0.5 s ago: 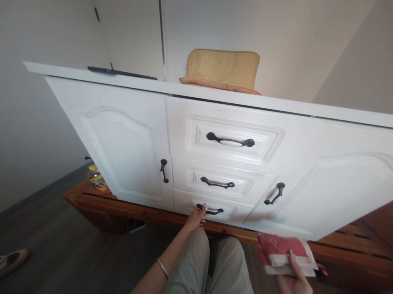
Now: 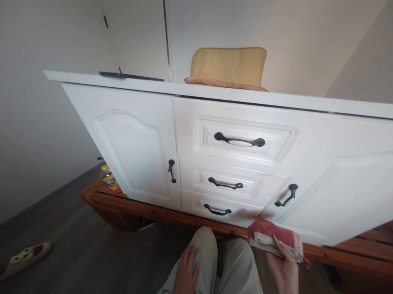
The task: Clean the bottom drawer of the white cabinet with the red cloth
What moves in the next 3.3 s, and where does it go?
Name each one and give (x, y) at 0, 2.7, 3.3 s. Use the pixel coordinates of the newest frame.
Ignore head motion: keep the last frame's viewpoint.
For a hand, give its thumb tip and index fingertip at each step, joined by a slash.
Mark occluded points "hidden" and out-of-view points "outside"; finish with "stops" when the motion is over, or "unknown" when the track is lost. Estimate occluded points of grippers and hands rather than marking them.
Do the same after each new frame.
red and white patterned cloth: (274, 238) hidden (216, 254)
left hand: (197, 263)/(199, 250) (229, 280)/(223, 247) (212, 260)/(214, 255)

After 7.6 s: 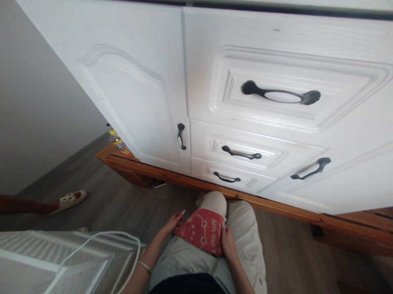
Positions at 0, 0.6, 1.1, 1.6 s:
red and white patterned cloth: (203, 230) (208, 226) (219, 221) (231, 220)
left hand: (185, 211)/(187, 215) (188, 205)/(190, 202) (224, 212)/(225, 214) unknown
right hand: (223, 222)/(220, 229) (232, 224)/(228, 222) (222, 215)/(218, 206) (240, 224)/(234, 222)

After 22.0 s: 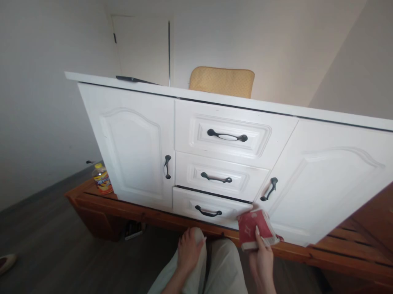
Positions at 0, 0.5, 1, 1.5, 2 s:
red and white patterned cloth: (256, 229) (201, 199) (183, 211) (233, 215) (231, 240)
left hand: (200, 238)/(195, 228) (199, 248)/(194, 229) (196, 245)/(193, 232) stops
right hand: (255, 228)/(256, 223) (199, 202)/(198, 195) (188, 218)/(181, 213) (238, 222)/(230, 215) (236, 241)/(235, 237)

